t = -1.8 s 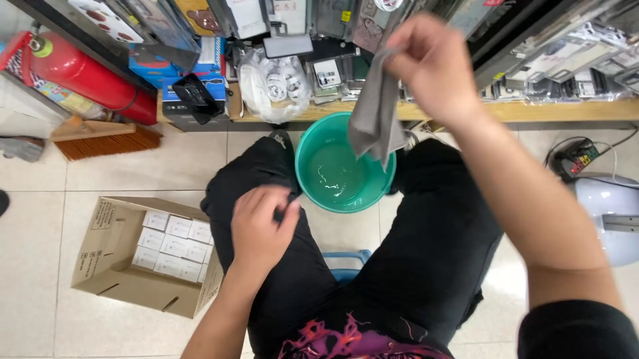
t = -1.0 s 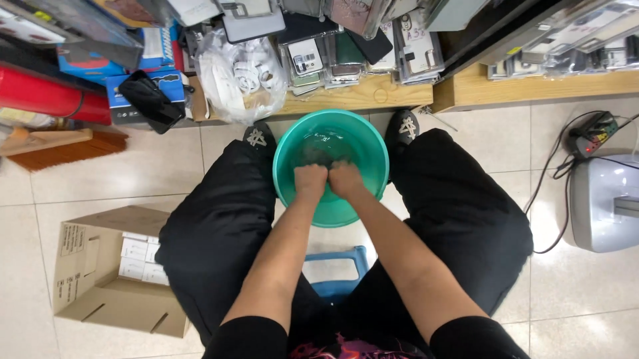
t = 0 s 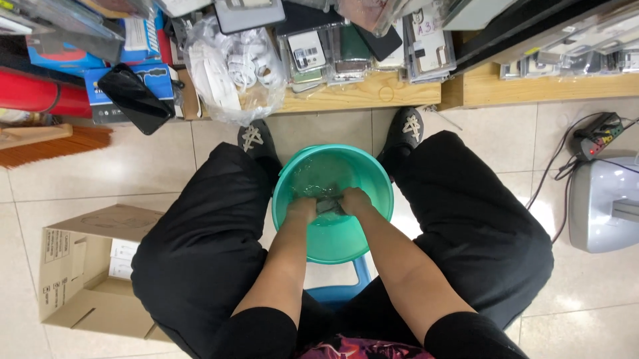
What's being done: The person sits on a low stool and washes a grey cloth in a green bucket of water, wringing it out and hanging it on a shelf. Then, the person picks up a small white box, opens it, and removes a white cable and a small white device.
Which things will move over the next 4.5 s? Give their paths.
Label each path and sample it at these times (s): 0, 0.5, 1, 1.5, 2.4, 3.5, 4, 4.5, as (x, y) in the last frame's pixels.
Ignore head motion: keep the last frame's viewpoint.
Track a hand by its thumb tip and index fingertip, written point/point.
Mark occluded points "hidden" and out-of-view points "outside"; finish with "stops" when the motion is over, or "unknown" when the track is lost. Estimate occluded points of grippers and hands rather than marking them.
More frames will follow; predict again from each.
grey cloth: (329, 204) (322, 188) (329, 196) (331, 189) (323, 196) (334, 214) (327, 192) (325, 196)
left hand: (313, 211)/(313, 210) (317, 191)/(313, 191) (315, 186)/(314, 185) (309, 184)/(311, 188) (320, 220)/(320, 214) (332, 191)/(340, 196) (319, 194)/(305, 191) (309, 200)/(307, 201)
right hand: (341, 199)/(344, 202) (328, 192)/(331, 187) (334, 186)/(338, 180) (347, 182)/(352, 178) (332, 220)/(334, 219) (344, 169)/(338, 179) (341, 191)/(349, 182) (338, 199)/(335, 202)

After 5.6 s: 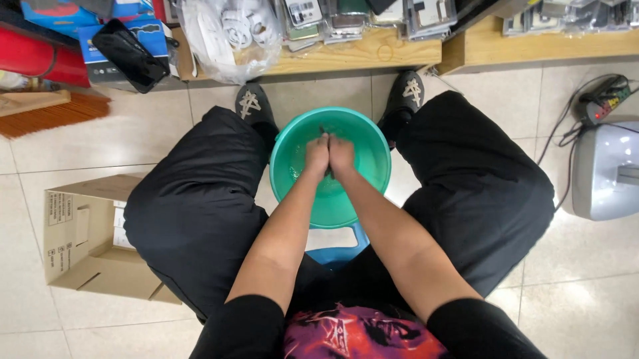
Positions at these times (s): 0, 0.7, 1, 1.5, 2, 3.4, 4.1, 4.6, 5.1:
grey cloth: (329, 152) (322, 141) (323, 142) (327, 150) (336, 164) (328, 158) (328, 149) (328, 173) (327, 155)
left hand: (323, 141)/(328, 147) (314, 158)/(297, 148) (315, 166)/(312, 142) (320, 152)/(316, 153) (332, 141)/(344, 145) (309, 158)/(311, 160) (322, 131)/(324, 141) (325, 151)/(329, 160) (314, 158)/(303, 153)
right hand: (332, 135)/(328, 146) (334, 149)/(342, 137) (331, 164)/(334, 148) (328, 142)/(336, 149) (338, 126)/(332, 133) (342, 152)/(346, 151) (327, 145)/(323, 156) (327, 141)/(326, 150) (333, 157)/(347, 149)

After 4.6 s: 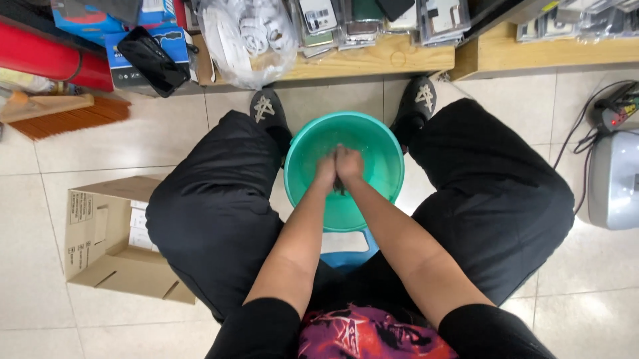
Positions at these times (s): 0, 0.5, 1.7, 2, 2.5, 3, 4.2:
grey cloth: (338, 177) (338, 160) (341, 164) (347, 172) (343, 165) (333, 171) (341, 162)
left hand: (336, 156)/(340, 165) (325, 163)/(314, 157) (337, 143)/(338, 154) (339, 152)/(340, 163) (342, 157)/(335, 159) (320, 176)/(320, 179) (328, 159)/(327, 160)
right hand: (339, 146)/(337, 155) (344, 162)/(358, 154) (346, 150)/(344, 154) (347, 139)/(346, 146) (350, 141)/(352, 149) (338, 174)/(345, 180) (353, 153)/(351, 149)

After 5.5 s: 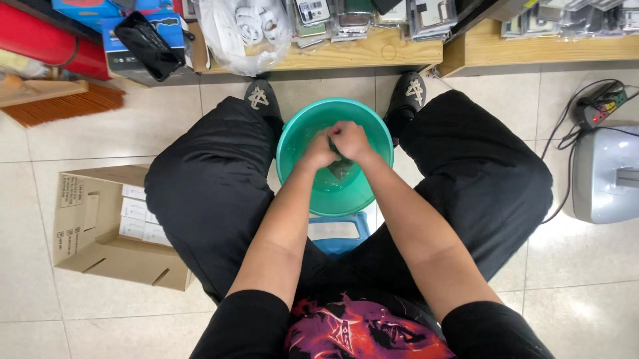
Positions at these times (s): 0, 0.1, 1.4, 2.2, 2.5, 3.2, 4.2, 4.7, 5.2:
left hand: (340, 153)/(340, 137) (351, 167)/(344, 140) (340, 147)/(326, 129) (336, 150)/(341, 154) (329, 168)/(339, 139) (324, 161)/(326, 159) (326, 169)/(322, 172) (328, 168)/(333, 155) (326, 169)/(330, 171)
right hand: (335, 136)/(330, 136) (330, 141)/(325, 138) (329, 163)/(334, 144) (331, 163)/(328, 147) (337, 168)/(339, 158) (330, 184)/(331, 176) (335, 165)/(336, 166) (340, 160)/(344, 155) (335, 169)/(339, 165)

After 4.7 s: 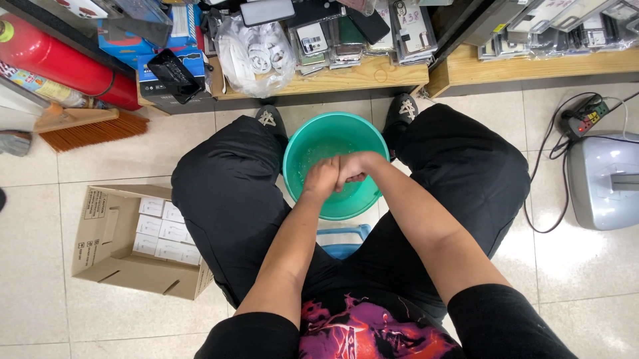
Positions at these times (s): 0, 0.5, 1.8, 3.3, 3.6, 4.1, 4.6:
grey cloth: (340, 174) (334, 169) (346, 169) (337, 155) (336, 155) (338, 160) (339, 164)
left hand: (331, 174)/(336, 163) (329, 175)/(333, 178) (331, 185)/(348, 158) (335, 175)/(337, 174) (332, 173)/(337, 174) (339, 177)/(340, 173) (350, 161)/(343, 162)
right hand: (342, 167)/(345, 165) (338, 176)/(342, 173) (343, 181)/(349, 178) (341, 148)/(346, 155) (340, 151)/(344, 156) (345, 165)/(347, 164) (342, 166)/(345, 158)

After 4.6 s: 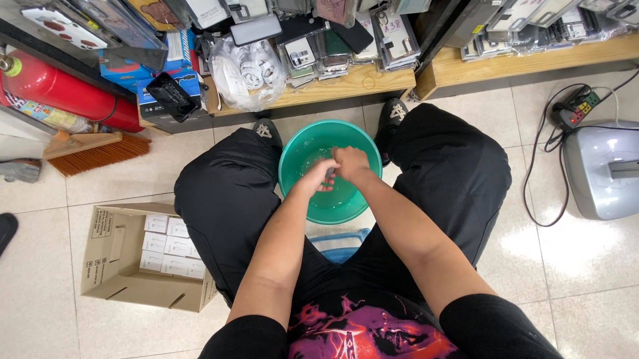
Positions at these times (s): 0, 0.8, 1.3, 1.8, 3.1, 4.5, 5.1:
grey cloth: (330, 170) (326, 153) (334, 155) (337, 163) (341, 149) (325, 90) (313, 78)
left hand: (341, 165)/(335, 167) (321, 154)/(320, 150) (329, 150)/(331, 142) (326, 169)/(327, 132) (320, 138)/(328, 128) (327, 94)/(336, 82) (337, 85)/(332, 76)
right hand: (334, 171)/(336, 163) (333, 154)/(327, 147) (337, 144)/(335, 141) (339, 141)/(336, 143) (359, 113)/(350, 101) (309, 112)/(308, 100) (314, 52)/(300, 46)

